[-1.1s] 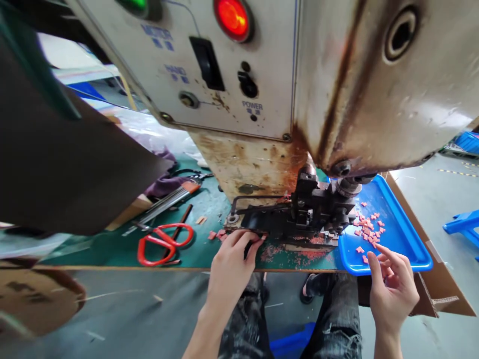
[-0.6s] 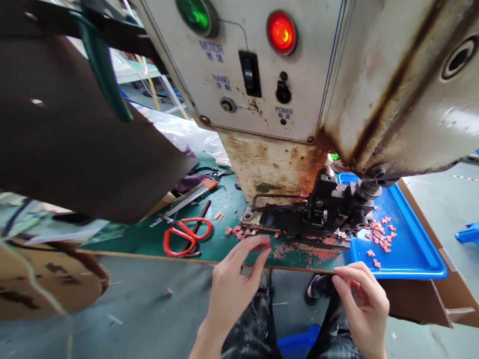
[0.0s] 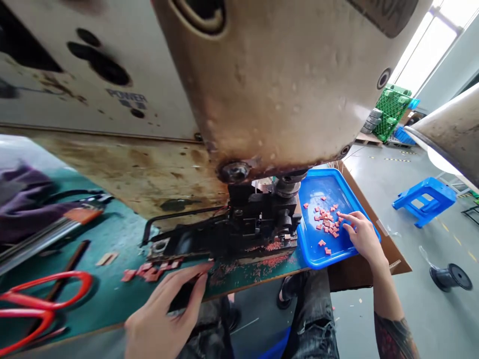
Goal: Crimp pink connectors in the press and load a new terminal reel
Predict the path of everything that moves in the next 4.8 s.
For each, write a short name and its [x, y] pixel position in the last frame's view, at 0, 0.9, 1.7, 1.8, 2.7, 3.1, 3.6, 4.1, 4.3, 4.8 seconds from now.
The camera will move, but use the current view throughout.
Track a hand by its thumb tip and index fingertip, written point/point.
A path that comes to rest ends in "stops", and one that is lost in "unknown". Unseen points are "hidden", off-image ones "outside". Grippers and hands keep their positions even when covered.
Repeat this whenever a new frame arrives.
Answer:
small pink connector: [341, 218] [334, 279] [251, 312] [256, 315] [266, 292] [281, 244] [280, 240] stops
left hand: [202, 274]/[208, 269] [204, 274]/[209, 270] [247, 316]/[255, 306] [245, 319]/[257, 322] [253, 299]/[262, 306] [236, 284]/[247, 286] [238, 281]/[247, 284] [237, 282]/[248, 283] stops
right hand: [344, 219]/[338, 219] [339, 280]/[338, 281] [260, 316]/[249, 311] [260, 314]/[253, 317] [268, 295]/[267, 295] [286, 246]/[285, 252] [286, 238]/[295, 259] [287, 238]/[291, 253] [288, 238]/[288, 256] [285, 235]/[289, 253]

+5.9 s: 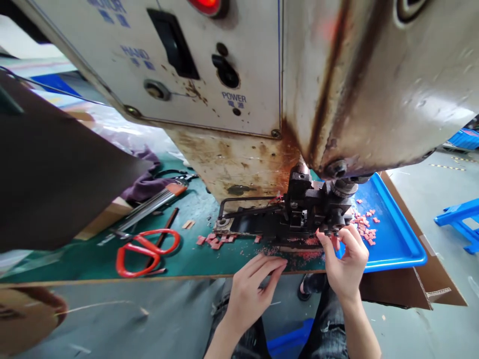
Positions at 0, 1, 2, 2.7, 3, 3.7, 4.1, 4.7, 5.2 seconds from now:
small pink connector: [319, 231] [323, 234] [319, 230] [319, 232] [319, 230] [319, 230] [333, 264] [358, 267] [365, 256]
left hand: [278, 262]/[288, 267] [277, 263]/[286, 267] [279, 262]/[286, 267] [277, 263]/[286, 267] [276, 264]/[286, 268] [277, 266]/[286, 270] [243, 256]/[250, 256] [230, 241]/[238, 240] [225, 245]/[231, 239]
right hand: [325, 230]/[329, 252] [328, 234]/[330, 247] [323, 230]/[333, 255] [322, 229]/[333, 250] [323, 229]/[332, 253] [325, 232]/[324, 244] [339, 264]/[337, 267] [362, 266]/[362, 268] [362, 264]/[363, 256]

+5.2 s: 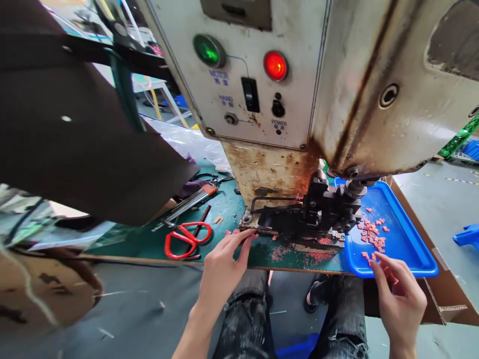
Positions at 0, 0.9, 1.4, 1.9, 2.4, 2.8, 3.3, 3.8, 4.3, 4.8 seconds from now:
small pink connector: [253, 233] [311, 275] [331, 232] [330, 231] [330, 230] [330, 229] [329, 230] [330, 231] [330, 229] [333, 236]
left hand: [251, 236]/[254, 233] [302, 275]/[309, 268] [302, 264]/[309, 266] stops
right hand: [370, 264]/[371, 257] [318, 278]/[314, 279] [333, 231]/[336, 248] [335, 232]/[338, 249] [333, 230]/[336, 244] [334, 231]/[333, 239] [334, 230]/[334, 240] [334, 229]/[336, 244] [335, 230]/[340, 245] [335, 231]/[339, 248]

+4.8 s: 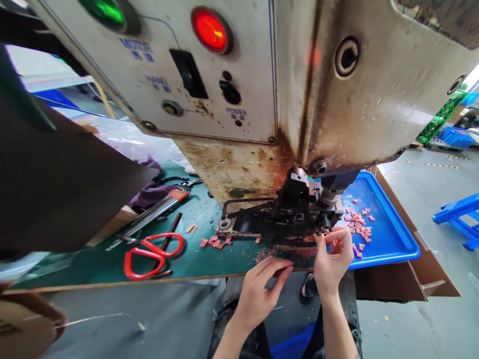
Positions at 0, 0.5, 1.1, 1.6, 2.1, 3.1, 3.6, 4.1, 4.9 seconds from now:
small pink connector: [318, 234] [327, 249] [330, 263] [315, 229] [315, 228] [318, 236] [330, 251] [357, 248] hidden
left hand: [288, 265]/[294, 269] [287, 267]/[294, 270] [287, 267]/[294, 270] [285, 267]/[293, 272] [286, 267]/[293, 272] [287, 267]/[293, 272] [238, 256]/[243, 254] [232, 242]/[237, 242] [266, 304]/[275, 295]
right hand: [321, 229]/[325, 246] [328, 249]/[327, 249] [333, 263]/[332, 265] [318, 229]/[320, 240] [319, 229]/[321, 240] [320, 228]/[326, 245] [332, 249]/[331, 252] [359, 248]/[359, 250] [279, 297]/[272, 296]

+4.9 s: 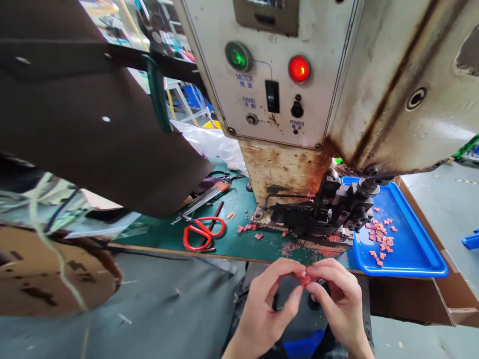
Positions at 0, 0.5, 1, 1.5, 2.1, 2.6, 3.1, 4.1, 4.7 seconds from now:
small pink connector: [305, 280] [325, 280] [331, 277] [345, 240] [339, 230] stops
left hand: [297, 285]/[305, 277] [316, 279]/[326, 282] [328, 277]/[334, 283] [320, 259]/[326, 259] [307, 254]/[311, 258] [309, 253]/[312, 256] [311, 252]/[312, 256] [306, 252]/[310, 256] [306, 253]/[311, 257]
right hand: [308, 281]/[303, 277] [332, 280]/[325, 283] [329, 279]/[331, 282] [347, 243]/[346, 244] [343, 231]/[348, 246] [345, 228]/[350, 246] [343, 226]/[343, 237] [346, 228]/[346, 246] [344, 226]/[349, 245]

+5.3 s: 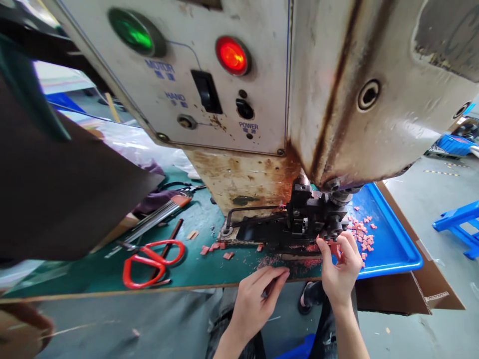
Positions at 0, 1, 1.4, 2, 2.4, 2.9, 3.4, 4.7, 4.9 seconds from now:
small pink connector: [319, 237] [320, 245] [318, 237] [340, 322] [326, 303] [317, 239] stops
left hand: [284, 271]/[289, 275] [285, 271]/[289, 275] [285, 274]/[289, 279] [327, 324]/[334, 319] [323, 307]/[323, 316] [307, 283]/[309, 295] [291, 278]/[296, 285] stops
right hand: [323, 237]/[325, 253] [324, 238]/[328, 255] [323, 241]/[322, 246] [345, 320]/[339, 322] [328, 303]/[326, 303] [320, 239]/[319, 250] [321, 239]/[326, 255] [324, 238]/[327, 255] [322, 238]/[325, 244]

